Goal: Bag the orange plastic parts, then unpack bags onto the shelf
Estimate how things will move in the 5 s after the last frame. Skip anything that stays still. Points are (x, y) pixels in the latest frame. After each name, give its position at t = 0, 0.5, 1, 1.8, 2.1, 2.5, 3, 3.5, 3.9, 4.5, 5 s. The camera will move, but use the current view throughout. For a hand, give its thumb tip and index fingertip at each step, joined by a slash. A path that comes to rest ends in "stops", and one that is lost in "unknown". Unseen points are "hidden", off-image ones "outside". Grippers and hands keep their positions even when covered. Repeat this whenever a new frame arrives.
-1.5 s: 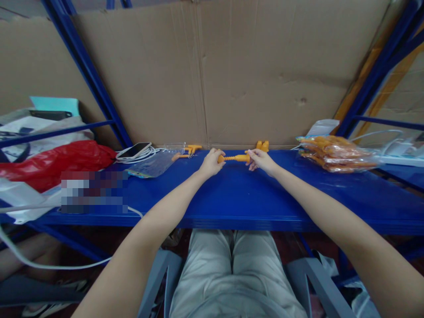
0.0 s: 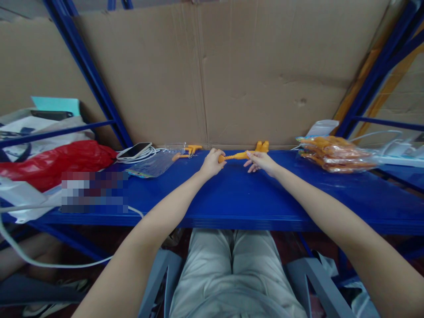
left hand: (223, 162)/(224, 157) (223, 163)/(225, 157) (223, 163)/(225, 157) (223, 165)/(224, 159) (222, 166)/(224, 160) (223, 163)/(225, 157) (223, 165)/(225, 159) (227, 166)/(227, 161) (227, 166)/(227, 160) (228, 165)/(232, 160) (229, 165)/(230, 157)
right hand: (245, 151)/(242, 157) (245, 154)/(242, 153) (243, 157)/(243, 156) (241, 158)/(243, 155) (242, 162)/(242, 157) (243, 159)/(244, 163) (243, 158)/(242, 155) (241, 160)/(243, 156) (244, 162)/(241, 158) (242, 169)/(242, 167) (246, 158)/(244, 157)

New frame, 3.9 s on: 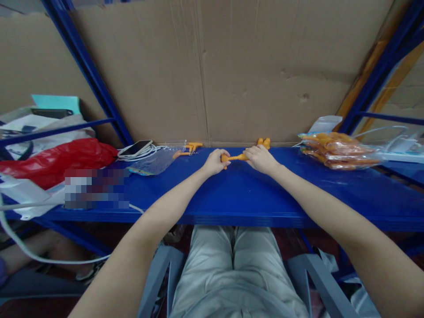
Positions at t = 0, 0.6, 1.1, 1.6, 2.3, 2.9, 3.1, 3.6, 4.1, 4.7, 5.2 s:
right hand: (245, 159)/(242, 155) (243, 166)/(243, 164) (247, 155)/(245, 154) (244, 149)/(244, 150) (240, 156)/(240, 154) (238, 156)/(240, 155) (239, 157)/(240, 155) (239, 159)/(239, 157) (239, 158)/(239, 156) (237, 156)/(237, 153) (238, 159)/(238, 158)

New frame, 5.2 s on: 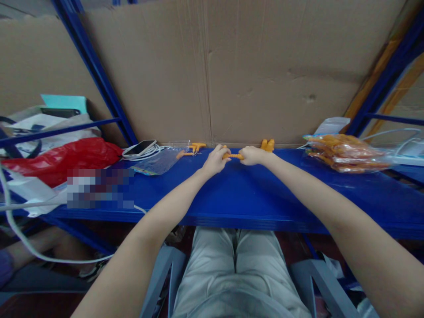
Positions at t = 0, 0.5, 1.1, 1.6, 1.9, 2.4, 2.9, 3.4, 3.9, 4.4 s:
orange corkscrew with sleeve: (237, 155) (237, 156) (238, 156) (248, 149) (252, 152) (257, 152) stops
left hand: (227, 158)/(230, 155) (227, 159)/(229, 155) (226, 157)/(229, 154) (219, 153)/(223, 147) (221, 155)/(224, 149) (221, 155)/(224, 149) stops
right hand: (242, 160)/(242, 159) (243, 159)/(242, 154) (240, 162)/(241, 157) (248, 153)/(254, 152) (251, 157)/(252, 154) (256, 157)/(254, 154) (255, 150)/(255, 155) (272, 137)/(270, 140) (263, 153)/(264, 143) (264, 151)/(266, 148)

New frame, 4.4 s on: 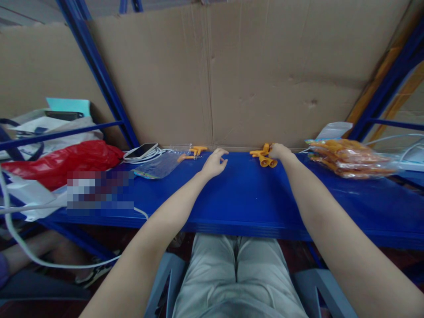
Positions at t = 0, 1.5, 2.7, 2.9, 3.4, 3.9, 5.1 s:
orange plastic sleeve: (271, 148) (290, 155) (289, 155) (289, 155) (289, 155) (289, 155) (247, 158)
orange T-handle corkscrew: (186, 158) (186, 158) (187, 157) (195, 159) (216, 162) (220, 167) (225, 162)
left hand: (225, 160)/(229, 155) (226, 161)/(230, 156) (197, 162)/(199, 159) (200, 162)/(200, 160) (219, 164)/(219, 164) (220, 168)/(213, 162) (222, 165)/(222, 159)
right hand: (266, 155)/(268, 152) (282, 161)/(292, 150) (282, 160)/(286, 157) (282, 160)/(285, 156) (282, 159)/(286, 156) (280, 159)/(286, 158) (251, 160)/(243, 158)

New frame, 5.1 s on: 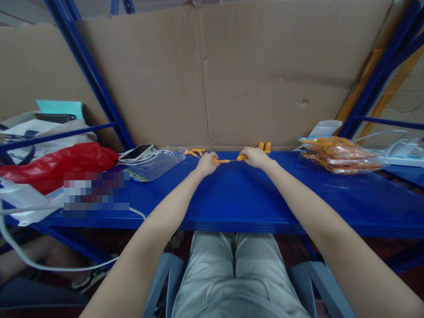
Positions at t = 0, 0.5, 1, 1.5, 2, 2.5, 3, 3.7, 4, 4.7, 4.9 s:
left hand: (218, 164)/(217, 159) (219, 162)/(220, 158) (220, 161)/(220, 156) (223, 161)/(223, 157) (225, 162)/(225, 158) stops
right hand: (246, 159)/(239, 157) (243, 160)/(236, 157) (236, 161)/(230, 147) (243, 155)/(240, 149) (244, 157)/(242, 151) (245, 160)/(243, 154) (246, 157)/(246, 159) (244, 158)/(244, 156) (243, 154)/(249, 163) (243, 158)/(246, 155) (244, 154)/(249, 160)

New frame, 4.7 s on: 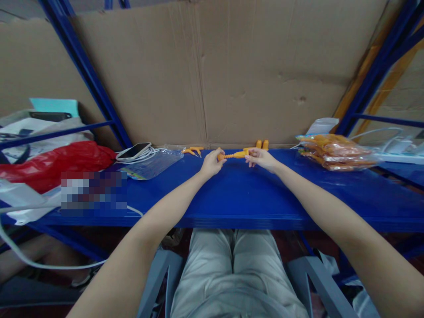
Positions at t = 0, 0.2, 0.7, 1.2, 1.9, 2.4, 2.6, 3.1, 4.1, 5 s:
orange T-handle corkscrew: (225, 156) (225, 156) (227, 155) (225, 157) (223, 155) (224, 156) (224, 155) (223, 154) (241, 153) (241, 152)
right hand: (241, 156)/(244, 153) (242, 151)/(246, 158) (244, 148)/(246, 154) (242, 157)/(242, 149) (241, 155)/(243, 152) (241, 152)/(244, 158) (240, 153)/(242, 157) (234, 161)/(241, 163) (245, 156)/(251, 162) (250, 156)/(251, 152)

